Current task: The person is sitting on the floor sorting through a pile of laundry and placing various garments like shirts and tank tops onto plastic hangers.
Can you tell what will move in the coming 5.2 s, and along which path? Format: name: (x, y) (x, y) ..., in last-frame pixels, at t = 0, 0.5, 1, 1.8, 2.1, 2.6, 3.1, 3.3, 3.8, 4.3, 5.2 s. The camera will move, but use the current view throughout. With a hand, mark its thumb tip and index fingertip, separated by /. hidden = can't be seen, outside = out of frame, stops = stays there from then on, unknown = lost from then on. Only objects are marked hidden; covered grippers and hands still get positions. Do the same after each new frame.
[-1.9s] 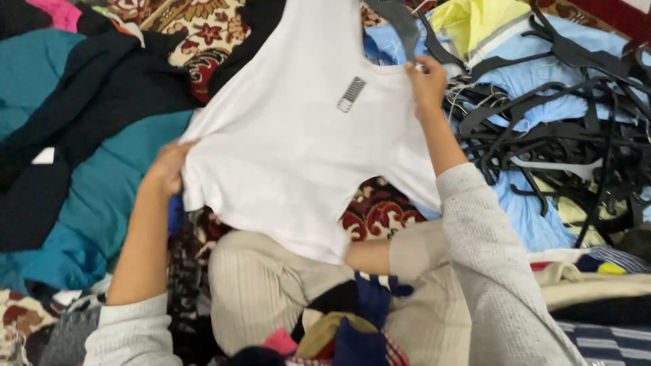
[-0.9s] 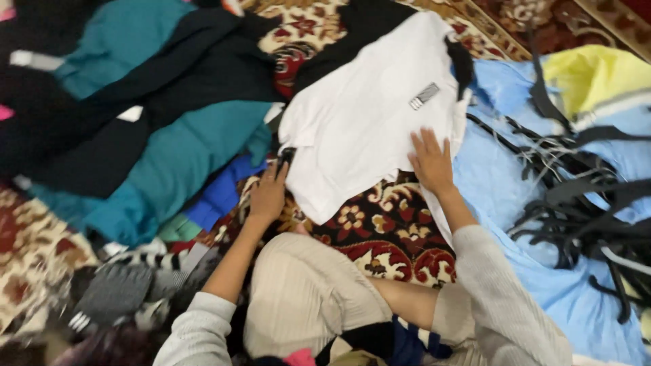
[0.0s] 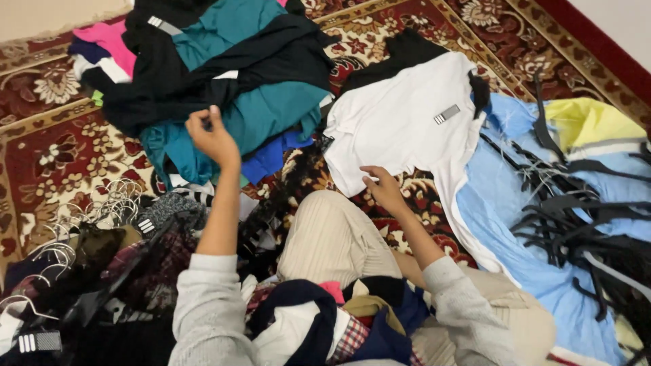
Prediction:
black t-shirt: (229, 76) (371, 152) (440, 306) (444, 188) (449, 201) (446, 205) (455, 210) (456, 212) (445, 222) (449, 224) (454, 227)
left hand: (213, 107)/(209, 114) (386, 208)/(385, 207) (382, 287)/(386, 283) (348, 148)/(347, 147) (362, 169)/(357, 169) (378, 194)/(371, 175) (393, 176)/(390, 172) (380, 150)/(378, 146) (373, 181)/(356, 176) (399, 220)/(397, 218) (407, 187)/(405, 183)
right hand: (365, 176)/(362, 168) (396, 178)/(384, 177) (420, 223)/(399, 229) (560, 239)/(544, 229) (534, 251)/(522, 254) (537, 256)/(537, 255) (535, 255)/(531, 256) (578, 271)/(568, 269) (512, 260)/(532, 262) (510, 265)/(551, 264) (546, 269)/(543, 258)

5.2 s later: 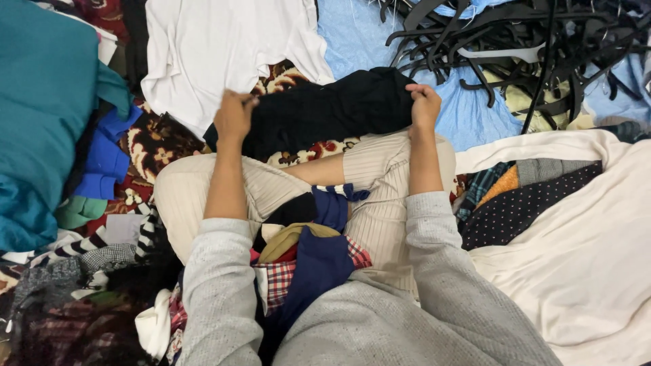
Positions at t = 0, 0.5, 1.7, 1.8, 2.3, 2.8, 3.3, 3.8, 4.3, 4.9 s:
black t-shirt: (320, 112) (302, 101) (297, 85) (296, 87) (312, 104) (308, 98) (300, 99) (297, 146) (304, 146) (260, 139)
left hand: (253, 103)/(251, 100) (194, 80)/(178, 64) (205, 94)/(202, 94) (196, 92)/(196, 92) (236, 122)/(223, 129) (224, 107)/(210, 110) (207, 112)/(198, 117) (190, 152)/(191, 154) (231, 160)/(228, 156) (56, 98)/(65, 80)
right hand: (415, 97)/(408, 88) (419, 70)/(426, 50) (381, 95)/(388, 91) (389, 91)/(394, 89) (406, 103)/(405, 103) (390, 102)/(389, 96) (389, 88)/(392, 81) (375, 127)/(400, 117) (381, 126)/(382, 126) (433, 60)/(439, 18)

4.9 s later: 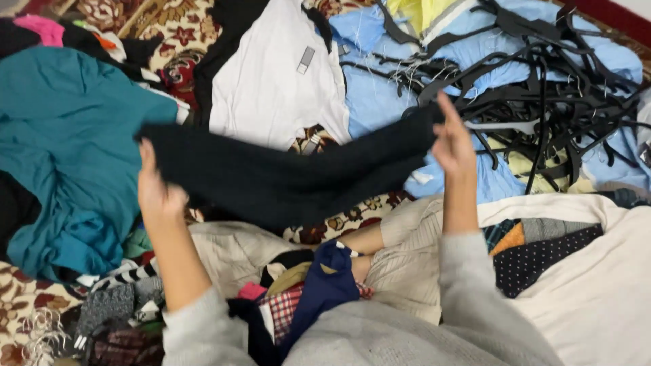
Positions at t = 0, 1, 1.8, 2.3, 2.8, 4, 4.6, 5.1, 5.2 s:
black t-shirt: (295, 183) (309, 163) (348, 160) (308, 192) (282, 167) (340, 191) stops
left hand: (148, 145)/(156, 132) (228, 213)/(221, 210) (309, 212)/(317, 212) (252, 207)/(256, 202) (303, 162)/(295, 158) (255, 228)/(253, 219) (290, 231)/(285, 230) (285, 226)/(276, 217) (283, 224)/(273, 212)
right hand: (438, 127)/(443, 96) (396, 190)/(407, 170) (322, 210)/(334, 201) (306, 271)/(297, 249) (322, 213)/(327, 213) (397, 219)/(396, 221) (393, 222)/(393, 218) (378, 224)/(387, 217) (377, 224)/(387, 217)

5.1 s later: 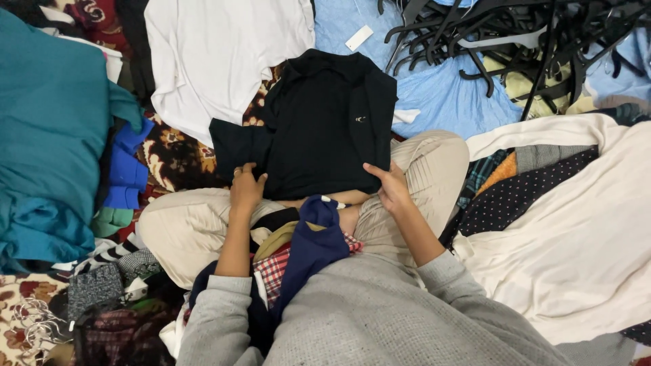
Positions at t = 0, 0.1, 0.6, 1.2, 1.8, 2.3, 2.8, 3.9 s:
black t-shirt: (317, 127) (317, 129) (325, 138) (303, 154) (314, 131) (325, 156) (329, 144) (287, 114)
left hand: (264, 176)/(253, 166) (261, 174)/(249, 162) (262, 172)/(238, 159) (267, 161)/(247, 140) (128, 165)/(128, 166) (160, 200)/(161, 202) (238, 139)/(240, 155) (117, 291)/(103, 245)
right hand: (364, 165)/(374, 155) (363, 165)/(374, 155) (350, 186)/(352, 174) (340, 203)/(338, 203) (431, 132)/(431, 123) (447, 122)/(439, 127) (426, 124)/(424, 128) (414, 21)/(407, 10)

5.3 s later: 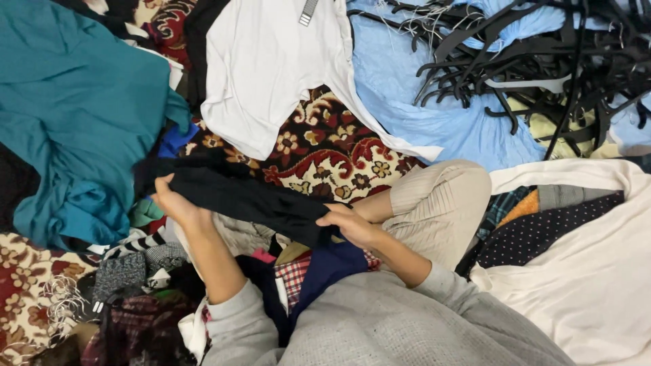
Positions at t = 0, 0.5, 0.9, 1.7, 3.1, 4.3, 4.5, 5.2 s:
black t-shirt: (244, 198) (315, 150) (315, 146) (304, 159) (306, 145) (299, 184) (302, 175) (315, 156)
left hand: (165, 170)/(166, 175) (268, 163)/(251, 156) (257, 157)/(238, 142) (154, 138)/(165, 126) (196, 175)/(171, 161) (230, 250)/(182, 220) (248, 223)/(236, 188) (278, 157)/(269, 151)
right hand: (318, 220)/(309, 209) (374, 165)/(381, 147) (383, 186)/(387, 177) (454, 141)/(450, 136) (423, 135)/(422, 122) (419, 212)/(410, 189) (387, 194)/(381, 173) (315, 207)/(312, 197)

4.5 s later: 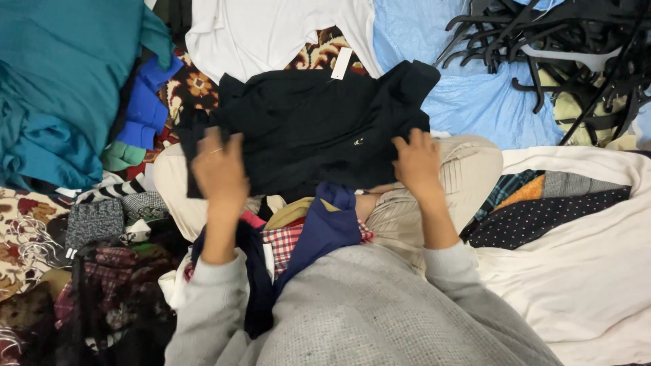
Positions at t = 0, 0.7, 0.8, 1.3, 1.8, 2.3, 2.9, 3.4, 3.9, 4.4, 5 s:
black t-shirt: (310, 132) (324, 113) (329, 121) stops
black plastic hanger: hidden hidden hidden hidden hidden (545, 5) outside outside (443, 24) (389, 29) (310, 86)
black plastic hanger: hidden hidden hidden outside outside outside outside outside outside (388, 10) (388, 10)
left hand: (246, 177)/(236, 137) (284, 108)/(275, 99) (274, 97)/(269, 99) (274, 96)/(270, 97) (300, 107)/(270, 93) (305, 114)/(270, 99) (306, 114)/(272, 96) (308, 113)/(274, 95) (308, 115)/(274, 96) (308, 116)/(276, 95) (242, 90)/(253, 75)
right hand: (397, 165)/(395, 142) (319, 168)/(317, 157) (297, 204)/(291, 191) (311, 289)/(320, 280) (438, 68)/(451, 56) (502, 40)/(493, 39) (464, 44)/(463, 39) (459, 55)/(465, 56) (453, 101)/(459, 97) (443, 113)/(448, 110) (392, 128)/(396, 121)

